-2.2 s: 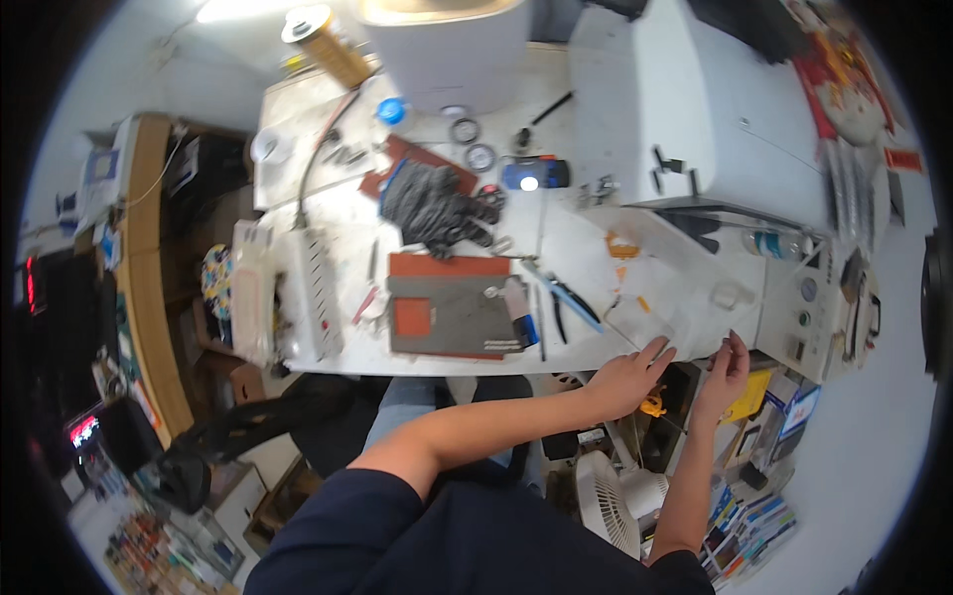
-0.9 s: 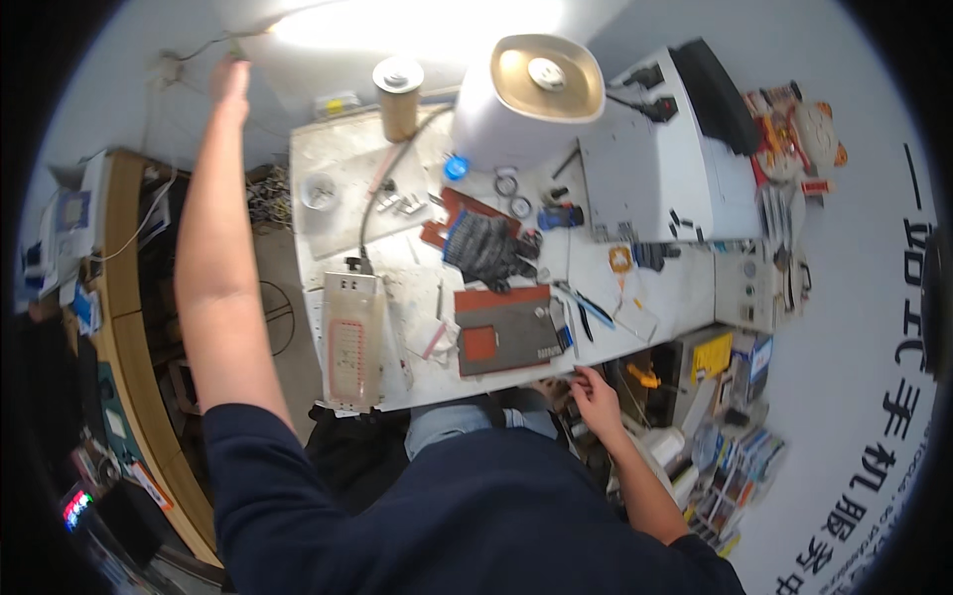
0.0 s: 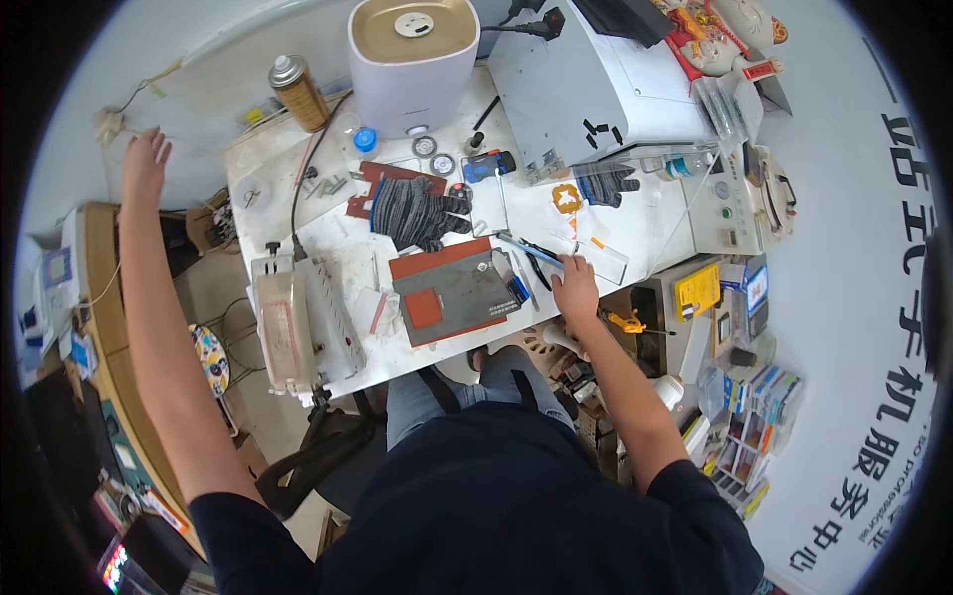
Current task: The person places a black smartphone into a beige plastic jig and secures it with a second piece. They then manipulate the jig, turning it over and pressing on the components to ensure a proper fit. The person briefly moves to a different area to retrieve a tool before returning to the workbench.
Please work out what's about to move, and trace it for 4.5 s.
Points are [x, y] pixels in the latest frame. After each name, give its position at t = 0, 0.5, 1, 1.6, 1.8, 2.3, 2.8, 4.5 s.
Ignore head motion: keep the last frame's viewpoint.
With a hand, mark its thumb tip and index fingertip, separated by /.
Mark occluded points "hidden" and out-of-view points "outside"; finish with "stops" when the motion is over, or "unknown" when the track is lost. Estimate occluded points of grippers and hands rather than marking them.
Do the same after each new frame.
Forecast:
light blue toothbrush: [533, 250] [540, 220] [549, 224] hidden hidden hidden hidden hidden
left hand: [154, 130]/[147, 131] [427, 471]/[393, 457] [432, 514]/[397, 509] [497, 513]/[467, 521] [507, 509]/[484, 517] [527, 538]/[517, 542] [550, 552]/[547, 550] [499, 566]/[494, 564]
right hand: [555, 280]/[559, 263] [545, 258]/[550, 250] [536, 272]/[540, 272] [535, 233]/[547, 226] [508, 263]/[515, 250] [463, 582]/[459, 581] outside outside

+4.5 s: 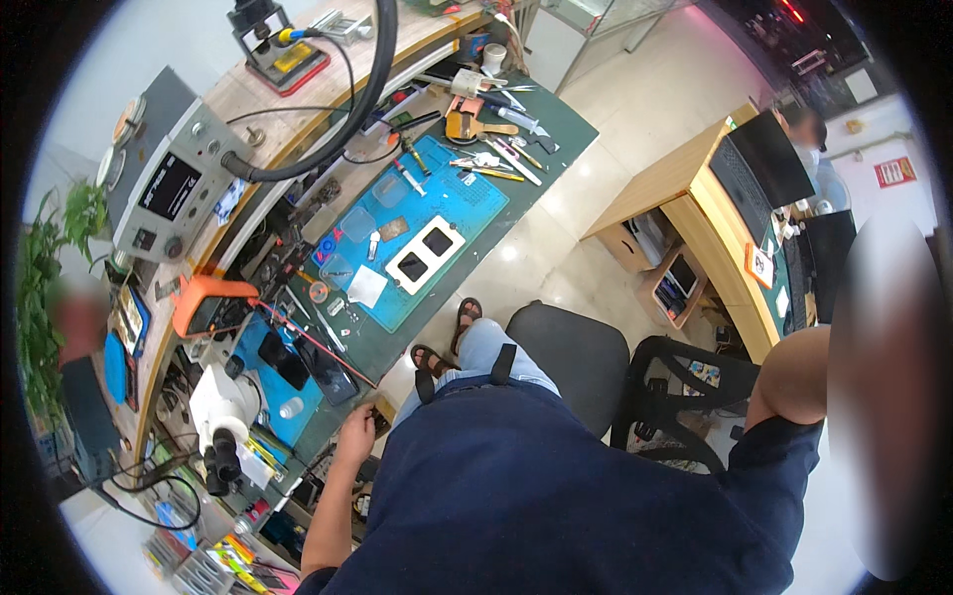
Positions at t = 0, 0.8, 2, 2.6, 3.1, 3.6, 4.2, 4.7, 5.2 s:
yellow and black screwdriver: [415, 156] [415, 156] hidden [483, 197] [440, 287] hidden hidden hidden hidden
metal tweezers: hidden hidden hidden hidden hidden hidden [438, 174] [463, 166] [430, 192]
left hand: [371, 420]/[370, 406] [407, 355]/[395, 341] [484, 224]/[479, 218] [472, 299]/[447, 288] [431, 270]/[444, 254] [383, 324]/[356, 333] [386, 323]/[360, 330] stops

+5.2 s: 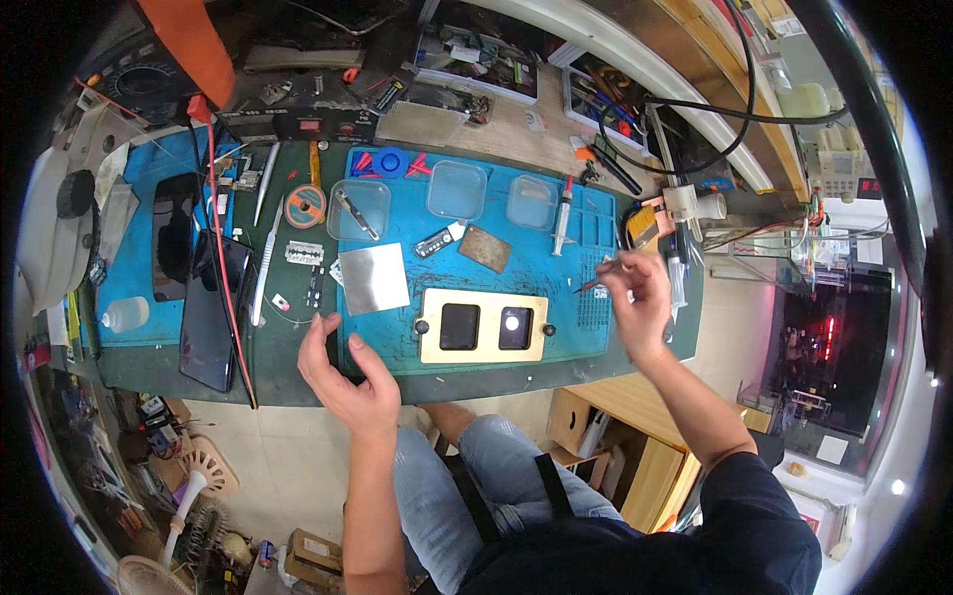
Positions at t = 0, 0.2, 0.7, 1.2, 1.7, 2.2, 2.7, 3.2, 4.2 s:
metal tweezers: [597, 280] [597, 245] hidden hidden hidden hidden hidden hidden [596, 406]
left hand: [351, 341]/[314, 316] [353, 342]/[318, 315] [356, 345]/[326, 318] [362, 339]/[336, 312] [365, 337]/[342, 312] [368, 337]/[350, 311] [371, 337]/[356, 310] [369, 335]/[353, 308] [366, 356]/[363, 320]
right hand: [606, 275]/[623, 250] [585, 257]/[598, 222] [459, 25]/[469, 3] [458, 25]/outside [472, 17]/[503, 2] [480, 18]/[501, 8] [468, 21]/[481, 15] [441, 20]/[466, 5] [590, 416]/[579, 400]

